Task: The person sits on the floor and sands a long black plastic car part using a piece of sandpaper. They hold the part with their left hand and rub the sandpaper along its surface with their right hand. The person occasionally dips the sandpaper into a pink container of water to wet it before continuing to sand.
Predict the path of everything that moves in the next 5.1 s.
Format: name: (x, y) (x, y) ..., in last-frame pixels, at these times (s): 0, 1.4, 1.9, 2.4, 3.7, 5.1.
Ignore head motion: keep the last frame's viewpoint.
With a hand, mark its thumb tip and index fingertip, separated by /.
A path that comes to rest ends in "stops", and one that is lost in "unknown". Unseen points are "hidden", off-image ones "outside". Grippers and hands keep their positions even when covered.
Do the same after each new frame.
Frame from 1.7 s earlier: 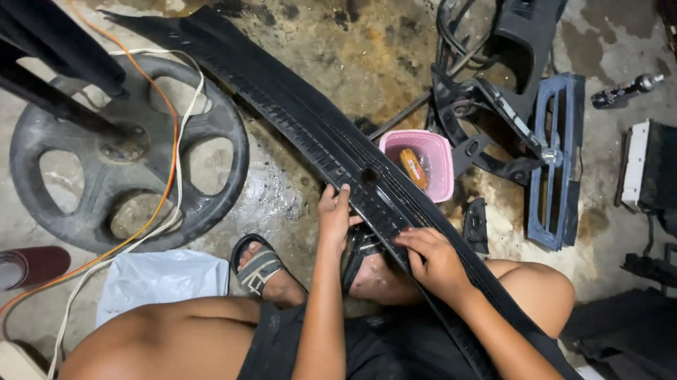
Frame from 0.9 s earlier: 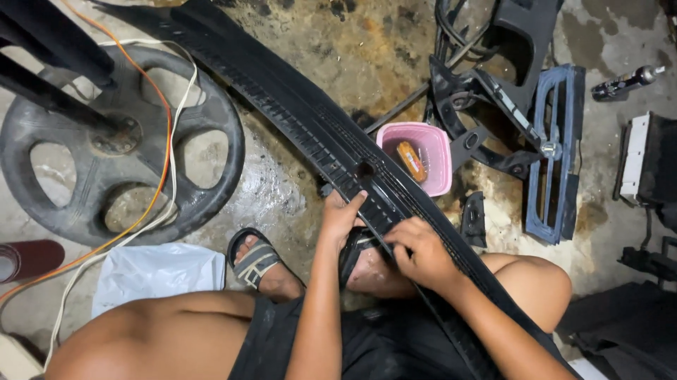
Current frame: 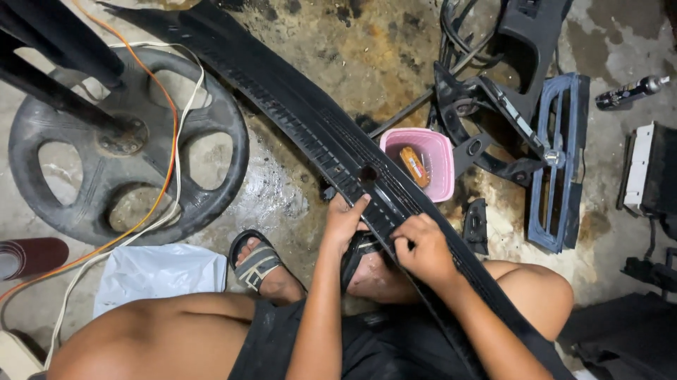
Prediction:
right hand: (402, 236)/(394, 240) (384, 244)/(373, 247) (394, 233)/(387, 238) (387, 239)/(383, 244) (394, 231)/(382, 230) (389, 224)/(372, 222)

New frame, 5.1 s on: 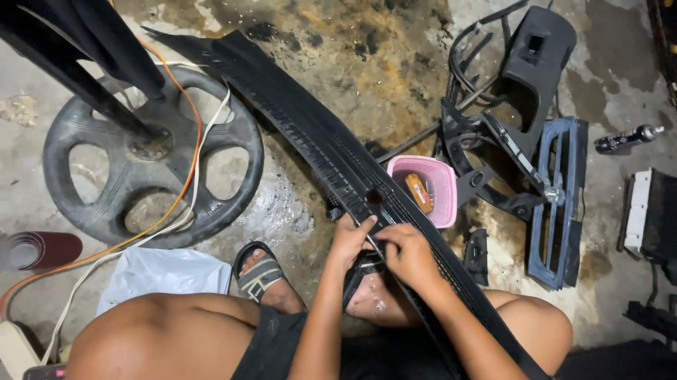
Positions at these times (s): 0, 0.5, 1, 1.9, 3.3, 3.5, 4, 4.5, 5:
long black plastic cowl panel: (352, 176) (352, 179) (352, 180) (355, 177) (356, 179) (354, 177) (361, 189) stops
small red-brown sandpaper piece: hidden hidden hidden (434, 207) (461, 257) (461, 257) (470, 265) (446, 205) (429, 217)
left hand: (375, 216)/(371, 213) (374, 219)/(371, 217) (377, 218)/(372, 216) (378, 218)/(372, 215) (382, 234)/(347, 207) (386, 228)/(348, 204) (398, 239)/(370, 221) (362, 206)/(344, 198) (358, 207)/(351, 200)
right hand: (392, 243)/(376, 240) (390, 248)/(374, 245) (393, 242)/(379, 242) (437, 207)/(436, 192) (457, 257)/(457, 246) (455, 257)/(454, 246) (468, 265)/(465, 255) (441, 209)/(441, 198) (401, 217)/(400, 211)

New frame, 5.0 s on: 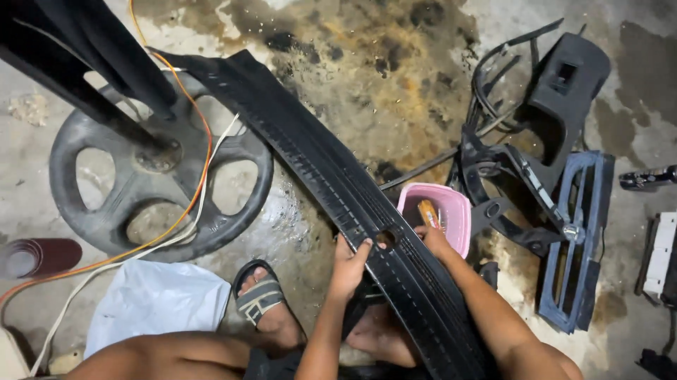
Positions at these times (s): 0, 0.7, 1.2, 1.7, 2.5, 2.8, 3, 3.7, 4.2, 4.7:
long black plastic cowl panel: (365, 216) (364, 217) (363, 222) (365, 220) (366, 218) (367, 218) (369, 219) (376, 225) stops
small red-brown sandpaper piece: (441, 255) (407, 281) hidden hidden (440, 266) (446, 280) (447, 281) (426, 274) (418, 273) (426, 289)
left hand: (366, 237)/(359, 228) (367, 240)/(368, 235) (382, 241)/(381, 236) (360, 240)/(366, 241) (374, 242)/(385, 251) (372, 243)/(384, 252) (373, 244)/(384, 253) (426, 271)/(426, 251) (417, 267)/(418, 256) (431, 285)/(436, 277)
right hand: (409, 242)/(408, 234) (413, 288)/(399, 281) (398, 290)/(386, 287) (392, 295)/(380, 292) (446, 268)/(441, 255) (453, 282)/(446, 264) (453, 282)/(446, 265) (426, 279)/(437, 260) (422, 287)/(429, 276) (422, 298)/(427, 297)

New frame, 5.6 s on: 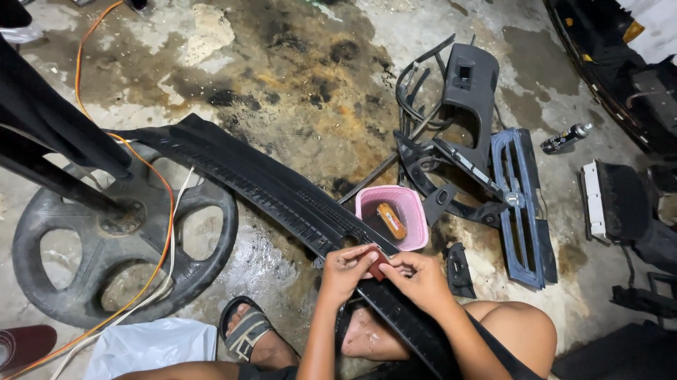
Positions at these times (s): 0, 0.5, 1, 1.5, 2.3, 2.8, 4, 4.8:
small red-brown sandpaper piece: (378, 264) (377, 263) (375, 263) (379, 266) (372, 239) (379, 255) hidden (366, 252)
left hand: (375, 255)/(376, 246) (374, 257)/(373, 244) (374, 254)/(368, 238) (376, 256)/(376, 247) (372, 244)/(368, 262) (374, 256)/(380, 255) (352, 246)/(351, 240) (362, 260)/(360, 246)
right hand: (383, 268)/(386, 271) (382, 267)/(389, 262) (382, 260)/(385, 248) (386, 262)/(385, 261) (384, 247)/(384, 246) (380, 264)/(377, 262) (354, 267)/(347, 238) (360, 285)/(371, 273)

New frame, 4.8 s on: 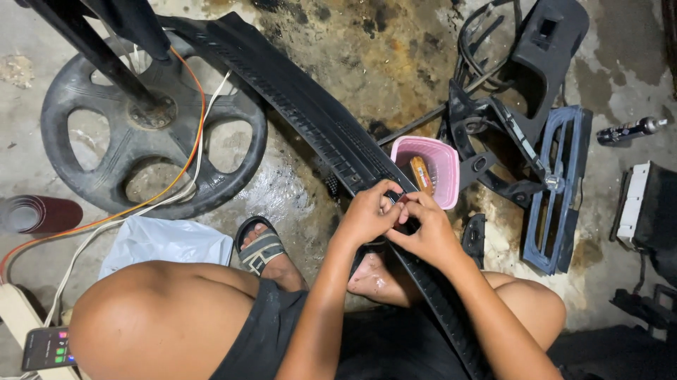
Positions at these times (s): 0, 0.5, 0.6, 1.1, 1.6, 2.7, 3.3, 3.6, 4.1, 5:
small red-brown sandpaper piece: (403, 201) (409, 218) (399, 217) (390, 217) (391, 214) (391, 210) (386, 210) (388, 211) (435, 211) (418, 207)
left hand: (397, 208)/(398, 193) (357, 171)/(355, 166) (340, 176)/(325, 166) (363, 185)/(368, 184) (362, 183)/(367, 183) (359, 185)/(366, 183) (358, 185)/(362, 183) (358, 185)/(361, 183) (358, 184)/(369, 183) (419, 205)/(414, 195)
right hand: (388, 231)/(403, 223) (402, 227)/(404, 217) (389, 228)/(393, 218) (388, 229)/(387, 221) (390, 220)/(390, 215) (391, 219)/(391, 217) (384, 224)/(381, 219) (393, 218)/(386, 216) (435, 207)/(432, 205) (421, 216)/(425, 198)

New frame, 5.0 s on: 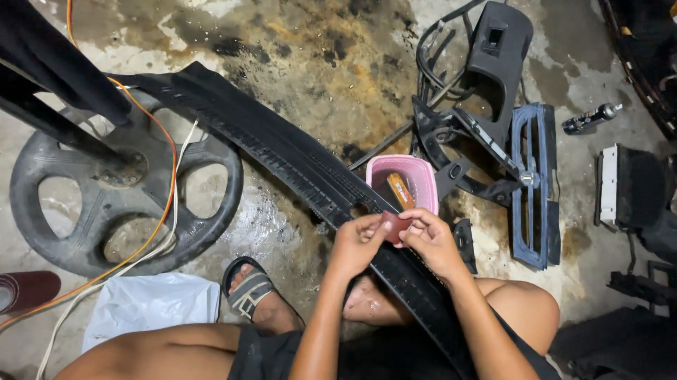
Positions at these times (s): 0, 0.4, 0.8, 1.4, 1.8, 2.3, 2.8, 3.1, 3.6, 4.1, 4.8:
small red-brown sandpaper piece: (395, 227) (396, 228) (395, 239) (376, 248) (382, 251) (368, 253) (361, 261) (368, 249) (374, 246) (412, 245) (409, 252)
left hand: (393, 225)/(388, 216) (390, 228)/(387, 218) (391, 241)/(394, 228) (348, 205)/(337, 212) (345, 213)/(362, 218) (346, 212)/(365, 212) (347, 213)/(365, 210) (355, 218)/(366, 216) (358, 219)/(368, 214) (356, 220)/(366, 215) (355, 222)/(364, 218)
right hand: (399, 235)/(400, 217) (395, 239)/(396, 218) (393, 247)/(389, 235) (386, 254)/(374, 247) (393, 254)/(374, 249) (375, 257)/(363, 258) (372, 267)/(360, 267) (379, 255)/(365, 255) (383, 252)/(370, 250) (410, 253)/(408, 236) (411, 259)/(412, 240)

